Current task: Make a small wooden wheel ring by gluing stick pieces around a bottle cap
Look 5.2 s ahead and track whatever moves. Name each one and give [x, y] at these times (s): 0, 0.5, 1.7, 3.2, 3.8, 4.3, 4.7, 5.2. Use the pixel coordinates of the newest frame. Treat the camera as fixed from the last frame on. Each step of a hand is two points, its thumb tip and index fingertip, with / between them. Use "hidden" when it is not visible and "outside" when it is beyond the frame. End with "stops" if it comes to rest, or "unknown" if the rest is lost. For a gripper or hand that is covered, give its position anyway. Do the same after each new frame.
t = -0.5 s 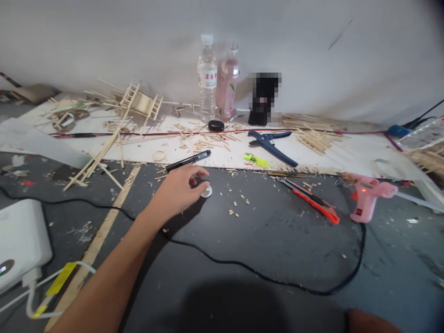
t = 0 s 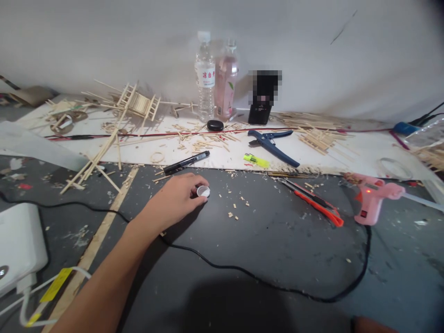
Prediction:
white bottle cap: [203, 192] [233, 213] [241, 220] [239, 221] [242, 215] [249, 216] [250, 226] [247, 219]
left hand: [208, 196]/[210, 190] [230, 225]/[240, 204] [243, 232]/[243, 209] [243, 232]/[246, 217] [248, 228]/[248, 210] [252, 224]/[249, 221] [247, 228]/[257, 233] [246, 223]/[247, 228]

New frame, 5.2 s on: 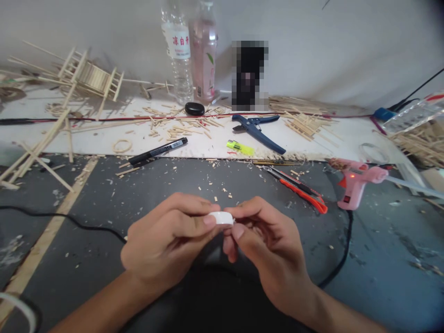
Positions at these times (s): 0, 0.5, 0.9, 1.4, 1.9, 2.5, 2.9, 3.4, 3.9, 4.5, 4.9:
white bottle cap: [221, 219] [222, 217] [228, 231] [223, 228] [219, 224] [223, 228] [218, 220] [215, 207] [223, 215] [224, 217] [224, 219]
left hand: [221, 223]/[220, 232] [221, 217]/[212, 226] [238, 227]/[216, 226] [239, 228]/[216, 220] [235, 226]/[211, 224] [242, 225]/[217, 221] [236, 218]/[211, 216] [218, 196]/[207, 193] [231, 210]/[217, 209] [233, 216]/[220, 210] [227, 215]/[221, 218]
right hand: [231, 225]/[226, 224] [242, 221]/[232, 230] [258, 210]/[255, 220] [237, 229]/[229, 227] [233, 219]/[224, 221] [238, 218]/[228, 225] [235, 224]/[225, 224] [224, 235]/[227, 247] [233, 219]/[225, 217] [237, 220]/[230, 224] [241, 223]/[239, 231]

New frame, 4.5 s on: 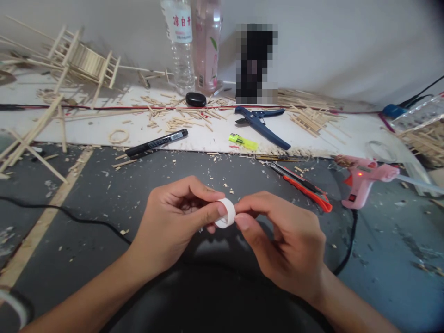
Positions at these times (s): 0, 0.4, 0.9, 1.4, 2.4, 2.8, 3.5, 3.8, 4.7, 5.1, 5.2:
white bottle cap: [225, 213] [225, 216] [226, 223] [225, 222] [227, 233] [222, 235] [227, 238] [226, 236] [222, 224] [222, 222] [224, 226]
left hand: [235, 212]/[221, 206] [228, 211]/[222, 215] [226, 212]/[237, 218] [230, 216]/[230, 211] [245, 226]/[214, 220] [238, 226]/[213, 222] [245, 229]/[213, 220] [246, 228]/[211, 219] [240, 230]/[202, 214] [241, 227]/[204, 216] [245, 233]/[210, 214]
right hand: [239, 216]/[232, 221] [243, 219]/[240, 228] [261, 193]/[273, 209] [244, 204]/[233, 201] [243, 222]/[226, 226] [234, 242]/[223, 228] [235, 226]/[227, 233] [233, 229]/[228, 233] [231, 217]/[222, 224] [230, 213]/[223, 221] [230, 209]/[227, 216]

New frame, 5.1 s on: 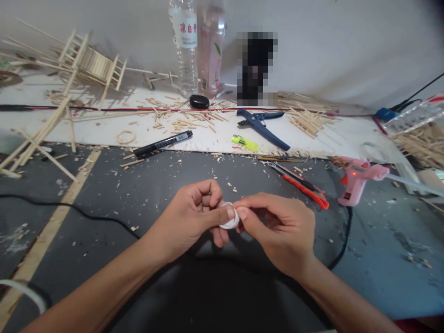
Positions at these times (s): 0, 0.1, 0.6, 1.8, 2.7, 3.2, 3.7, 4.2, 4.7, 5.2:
white bottle cap: [230, 216] [232, 220] [233, 220] [226, 216] [211, 204] [211, 200] [209, 181] [196, 178] [196, 186] [196, 193]
left hand: [249, 220]/[213, 210] [252, 224]/[219, 209] [250, 223]/[229, 206] [227, 208]/[201, 215] [211, 194]/[216, 196] [217, 193]/[217, 196] [210, 171]/[212, 177] [199, 175]/[202, 177] [206, 185]/[208, 184] [212, 167]/[212, 163]
right hand: [236, 208]/[231, 215] [237, 205]/[234, 211] [254, 195]/[249, 184] [252, 220]/[232, 218] [239, 230]/[245, 233] [265, 199]/[270, 212] [249, 183]/[243, 184] [213, 211]/[211, 202] [221, 207]/[222, 209] [266, 165]/[261, 170]

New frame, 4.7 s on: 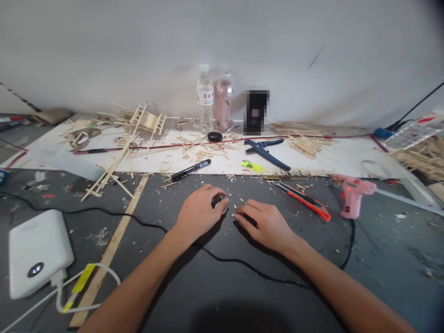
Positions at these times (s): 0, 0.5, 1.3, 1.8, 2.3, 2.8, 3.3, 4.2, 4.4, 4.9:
blue cutting pliers: [264, 151] [264, 151] [264, 151] [264, 151] [264, 151] [264, 151] [259, 147] [280, 173] [280, 173] [302, 165]
long wooden stick: hidden hidden hidden hidden [239, 227] [226, 122] [227, 100] [156, 191] [155, 192] [182, 190]
left hand: [225, 199]/[227, 199] [229, 185]/[229, 182] [240, 209]/[250, 207] [228, 184]/[237, 179] [246, 196]/[260, 199] [228, 130]/[240, 140] [226, 99]/[239, 118] [266, 149]/[262, 170] [268, 154]/[258, 179] [280, 151]/[279, 167]
right hand: [237, 216]/[239, 218] [271, 182]/[268, 186] [274, 135]/[277, 130] [260, 129]/[260, 127] [277, 250]/[265, 246] [271, 159]/[271, 149] [264, 148]/[266, 142] [276, 196]/[276, 194] [274, 197]/[277, 198] [275, 177]/[282, 194]

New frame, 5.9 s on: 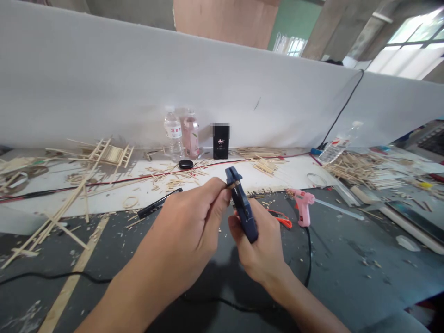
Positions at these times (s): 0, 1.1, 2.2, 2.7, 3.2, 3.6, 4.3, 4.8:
blue cutting pliers: [241, 203] [240, 193] [239, 200] [238, 199] [234, 199] [241, 211] [241, 218] [228, 206]
long wooden stick: [228, 185] hidden hidden hidden hidden [191, 268] [178, 278] [204, 212]
left hand: [228, 194]/[227, 214] [222, 183]/[222, 198] [211, 190]/[223, 179] [215, 190]/[223, 182] [214, 190]/[223, 183] [220, 210]/[223, 203] [214, 224]/[215, 223] [206, 208]/[204, 213]
right hand: [231, 219]/[234, 221] [236, 216]/[237, 214] [238, 216]/[240, 215] [238, 215]/[239, 216] [236, 212]/[236, 215] [255, 221]/[253, 221] [256, 225]/[255, 215] [231, 218]/[237, 221]

